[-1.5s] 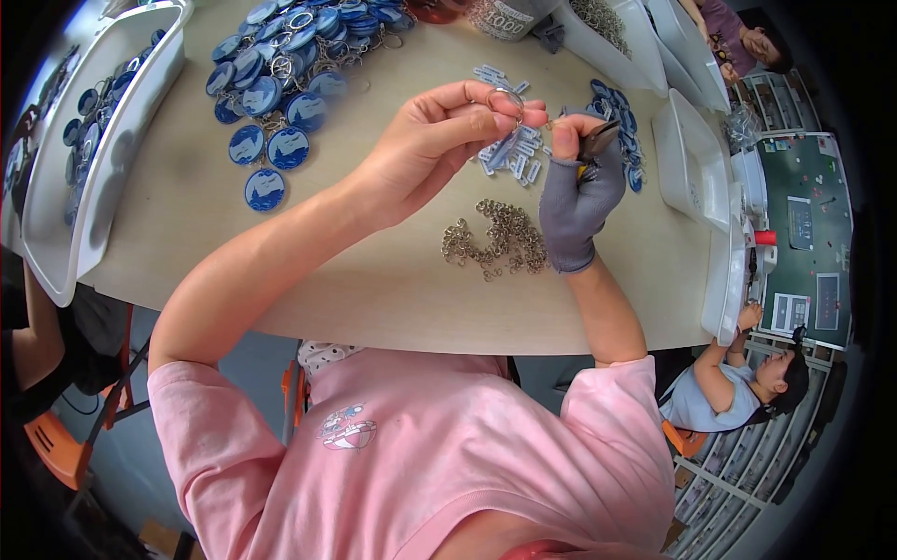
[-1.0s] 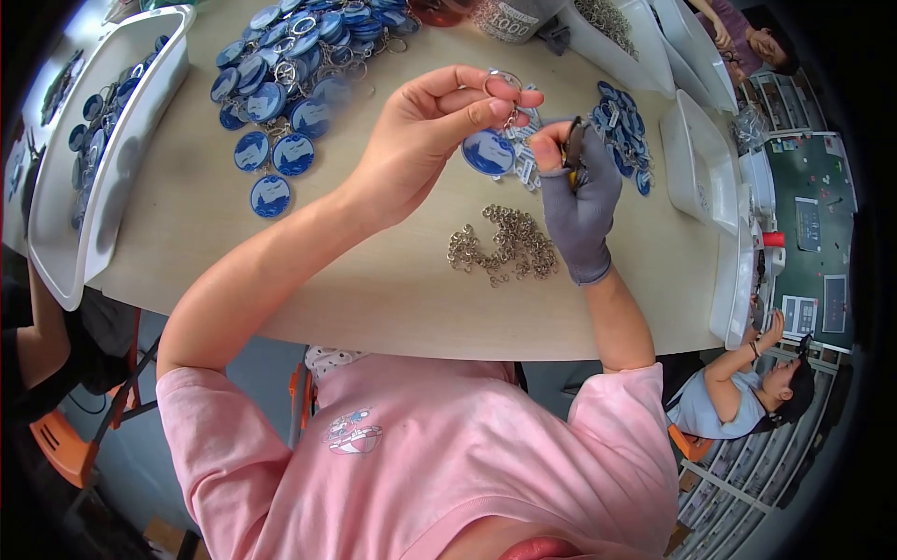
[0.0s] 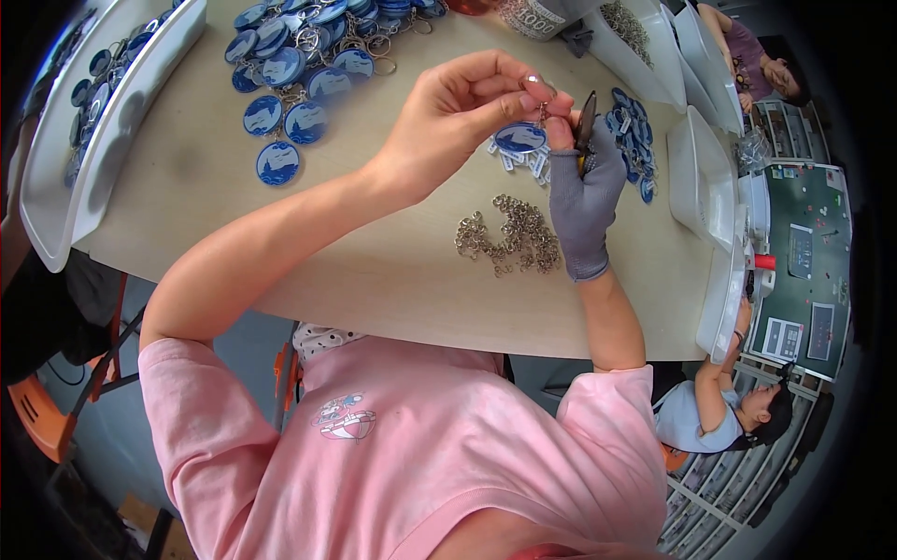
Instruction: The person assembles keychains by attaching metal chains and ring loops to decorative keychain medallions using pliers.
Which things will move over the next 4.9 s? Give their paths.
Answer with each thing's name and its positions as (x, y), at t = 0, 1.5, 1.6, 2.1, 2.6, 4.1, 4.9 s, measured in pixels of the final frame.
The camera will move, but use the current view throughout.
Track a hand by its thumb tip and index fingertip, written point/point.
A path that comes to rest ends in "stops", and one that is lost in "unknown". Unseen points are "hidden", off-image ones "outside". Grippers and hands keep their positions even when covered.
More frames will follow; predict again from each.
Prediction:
yellow-handled pliers: (584, 133) (581, 165) (611, 112) (559, 130) (577, 143) (594, 181) (563, 174)
blue medallion keychain: (521, 134) (498, 164) (481, 143) (505, 118) (489, 129) (514, 134) (491, 144)
small white label tag: hidden hidden hidden hidden (534, 136) (527, 144) (522, 163)
small metal jump ring: hidden (535, 138) (514, 109) (509, 116) (519, 126) (521, 132) (519, 146)
left hand: (533, 100)/(545, 94) (524, 133)/(522, 159) (507, 112)/(505, 136) (506, 113)/(496, 137) (516, 123)/(503, 146) (520, 131)/(509, 148) (520, 139)/(503, 163)
right hand: (549, 120)/(549, 123) (552, 136)/(568, 128) (580, 110)/(584, 102) (548, 135)/(558, 118) (538, 142)/(552, 135) (584, 190)/(595, 164) (567, 187)/(576, 154)

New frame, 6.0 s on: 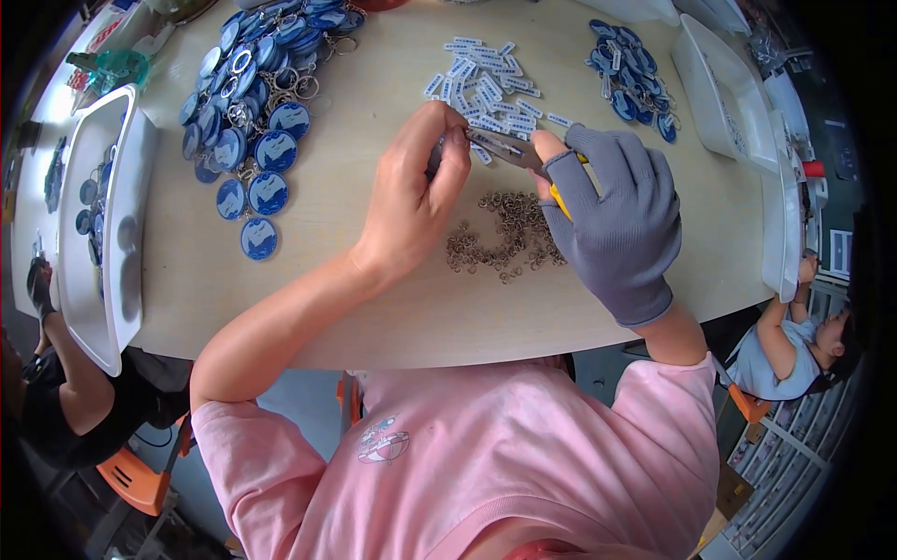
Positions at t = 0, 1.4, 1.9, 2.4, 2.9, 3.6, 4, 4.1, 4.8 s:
yellow-handled pliers: (530, 158) (552, 168) (547, 159) (532, 160) (525, 167) (525, 180) (539, 188) (546, 185) (615, 123)
blue medallion keychain: (437, 154) (460, 164) (463, 164) (450, 153) (450, 152) (450, 159) (461, 167) (465, 168) hidden
small metal jump ring: (467, 132) (483, 146) hidden hidden hidden hidden hidden hidden hidden
left hand: (456, 132)/(457, 145) (485, 168)/(487, 135) (475, 148)/(496, 117) (463, 142)/(484, 115) (459, 141)/(486, 115) (463, 151)/(490, 123) (478, 164)/(506, 141) (484, 168)/(509, 139) (305, 117)/(302, 101)
right hand: (558, 161)/(548, 138) (583, 182)/(566, 146) (579, 163)/(571, 139) (533, 186)/(549, 150) (535, 194)/(544, 159) (526, 203)/(555, 185) (552, 209)/(572, 193) (563, 203)/(579, 186) (600, 134)/(605, 110)

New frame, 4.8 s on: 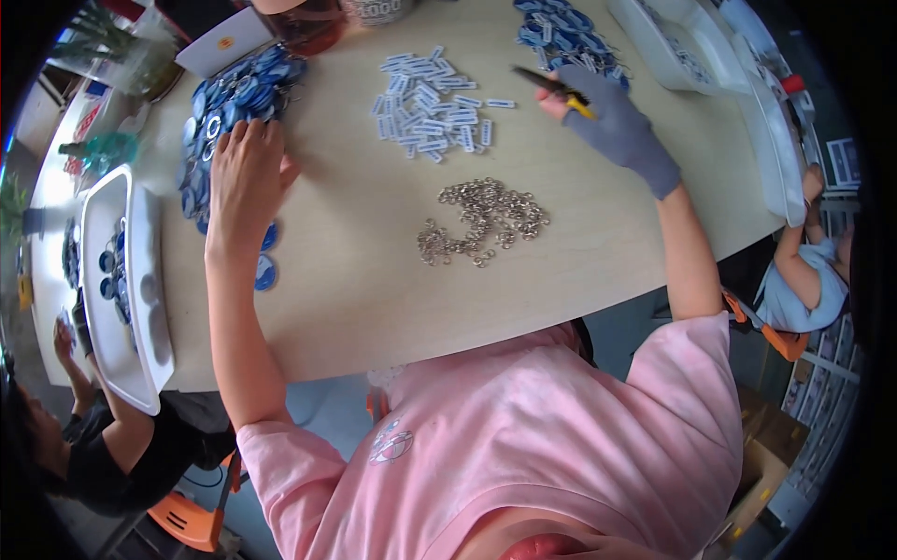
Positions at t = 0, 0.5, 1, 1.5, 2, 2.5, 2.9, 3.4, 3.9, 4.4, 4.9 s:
yellow-handled pliers: (558, 90) (516, 106) (526, 121) (531, 192) (543, 240) (532, 230) (506, 142) (457, 140) (467, 136) (475, 132) (483, 125)
blue medallion keychain: hidden (305, 130) (346, 125) (366, 137) (379, 147) (403, 151) (422, 163) (412, 171) (418, 173) (415, 176) (435, 149)
left hand: (280, 161)/(273, 148) (255, 99)/(283, 96) (340, 115)/(321, 49) (370, 135)/(356, 67) (377, 131)/(359, 70) (406, 134)/(391, 70) (425, 153)/(412, 86) (429, 176)/(426, 109) (430, 179)/(428, 153) (429, 182)/(431, 124) (423, 166)/(404, 112)
right hand: (546, 104)/(547, 81) (520, 122)/(517, 99) (522, 142)/(521, 128) (525, 210)/(528, 183) (536, 254)/(541, 229) (525, 235)/(530, 219) (486, 167)/(485, 152) (449, 162)/(449, 130) (450, 163)/(455, 132) (453, 161)/(459, 131) (468, 143)/(466, 114)

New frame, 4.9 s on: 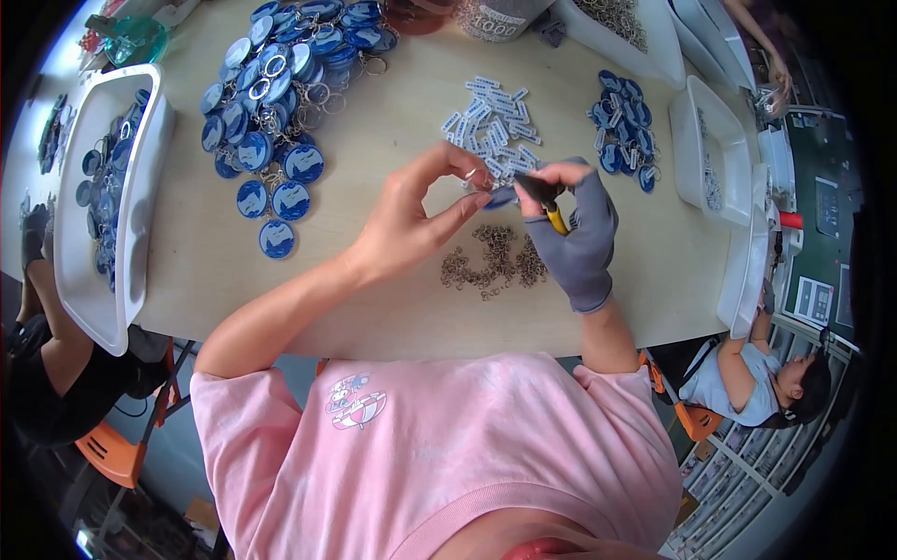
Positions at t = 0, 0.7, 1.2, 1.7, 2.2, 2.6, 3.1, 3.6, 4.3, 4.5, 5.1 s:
yellow-handled pliers: (544, 196) (487, 293) (568, 178) (579, 188) (547, 167) (548, 165) (543, 185) (519, 196) (523, 211) stops
blue medallion keychain: (495, 196) (457, 254) (446, 215) (447, 199) (447, 198) (444, 196) (444, 198) (443, 200) stops
small white label tag: (563, 182) (563, 182) (545, 181) (523, 180) (495, 179) (492, 182) (486, 182) hidden hidden hidden hidden
small metal jump ring: hidden (485, 234) (465, 185) (476, 178) (480, 180) (478, 178) (474, 175) (477, 187) (479, 201) (478, 199) (481, 191)
left hand: (477, 203)/(484, 151) (474, 229)/(481, 246) (457, 190)/(457, 206) (472, 182)/(472, 197) (473, 188)/(474, 195) (470, 187)/(472, 185) (469, 182)/(468, 194) (470, 198)/(465, 199) (471, 210)/(466, 207) (474, 207)/(466, 209) (477, 196)/(467, 204)
right hand: (522, 202)/(536, 182) (492, 255)/(500, 256) (568, 190)/(574, 174) (568, 195)/(576, 182) (511, 179)/(518, 173) (509, 180)/(521, 173) (529, 191)/(530, 168) (532, 210)/(525, 177) (535, 226)/(530, 195) (536, 225)/(532, 198) (535, 214)/(536, 197)

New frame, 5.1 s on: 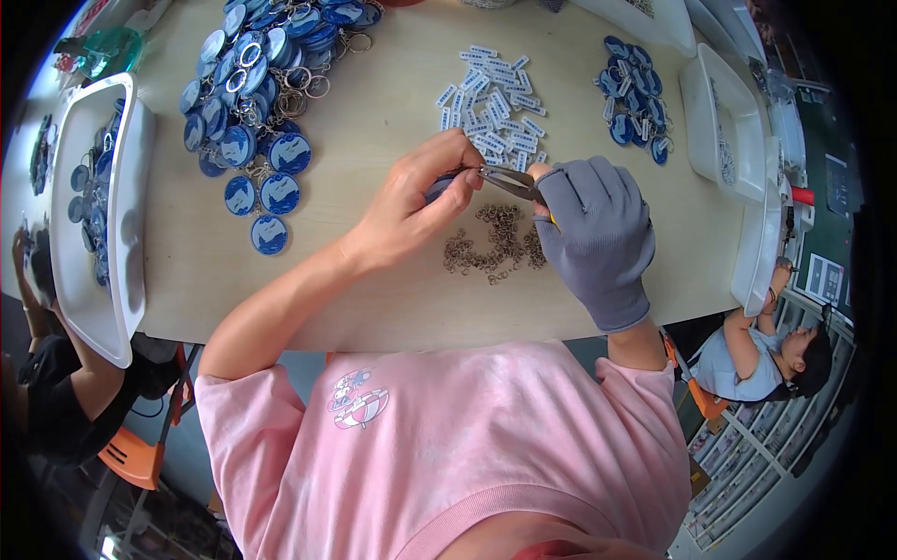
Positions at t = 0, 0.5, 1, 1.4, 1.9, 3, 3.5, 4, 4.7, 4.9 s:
yellow-handled pliers: (526, 188) (523, 198) (670, 152) (628, 181) (557, 202) (551, 150) (530, 156) (545, 159) (561, 153) (550, 157)
blue medallion keychain: hidden hidden hidden (279, 80) (337, 61) (480, 142) (501, 104) (512, 109) (480, 174) (485, 187)
left hand: (476, 177)/(466, 184) (477, 182)/(464, 191) (332, 77)/(319, 54) (298, 70)/(291, 64) (243, 33)/(299, 12) (478, 160)/(498, 83) (465, 160)/(503, 91) (474, 166)/(514, 96) (484, 171)/(501, 97) (487, 182)/(511, 107)
right hand: (542, 193)/(542, 175) (547, 199)/(541, 184) (658, 152)/(669, 142) (611, 179)/(611, 169) (545, 208)/(556, 193) (508, 149)/(524, 124) (516, 162)/(520, 136) (517, 163)/(530, 136) (518, 160)/(534, 133) (514, 166)/(526, 138)

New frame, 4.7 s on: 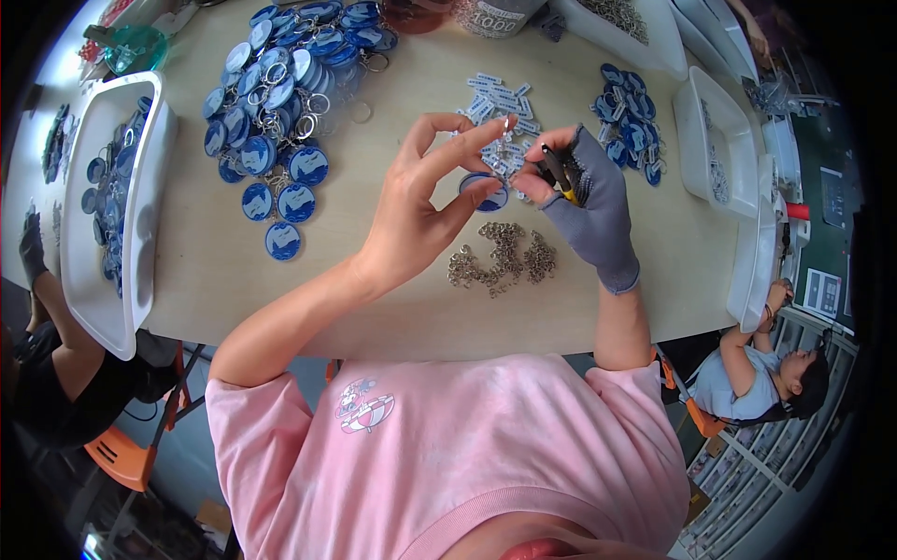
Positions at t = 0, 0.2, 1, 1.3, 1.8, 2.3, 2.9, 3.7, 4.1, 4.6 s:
yellow-handled pliers: (559, 172) (549, 176) (537, 192) (506, 253) (556, 185) (506, 146) (597, 155) (559, 186) (618, 187) (534, 212)
blue medallion keychain: (485, 190) (490, 203) (495, 177) (493, 208) (451, 217) (447, 188) (465, 220) (454, 204) (443, 196) (442, 207)
small white label tag: hidden hidden hidden hidden hidden hidden (552, 167) (499, 193) (490, 186) (490, 193)
small metal jump ring: (510, 178) hidden hidden hidden (477, 181) (469, 166) (485, 186) (486, 186) (478, 176) (478, 190)
left hand: (488, 189)/(506, 120) (492, 199)/(515, 130) (473, 188)/(479, 131) (485, 181)/(500, 154) (471, 181)/(462, 208) (469, 162)/(455, 195) (485, 181)/(484, 210) (482, 191)/(476, 201) (474, 173)/(468, 200) (472, 192)/(466, 203)
right hand: (520, 179)/(535, 154) (516, 184)/(528, 159) (518, 191)/(524, 165) (511, 219)/(510, 217) (525, 185)/(532, 168) (511, 160)/(516, 137) (569, 170)/(560, 163) (514, 192)/(520, 191) (581, 203)/(594, 168) (536, 225)/(554, 194)

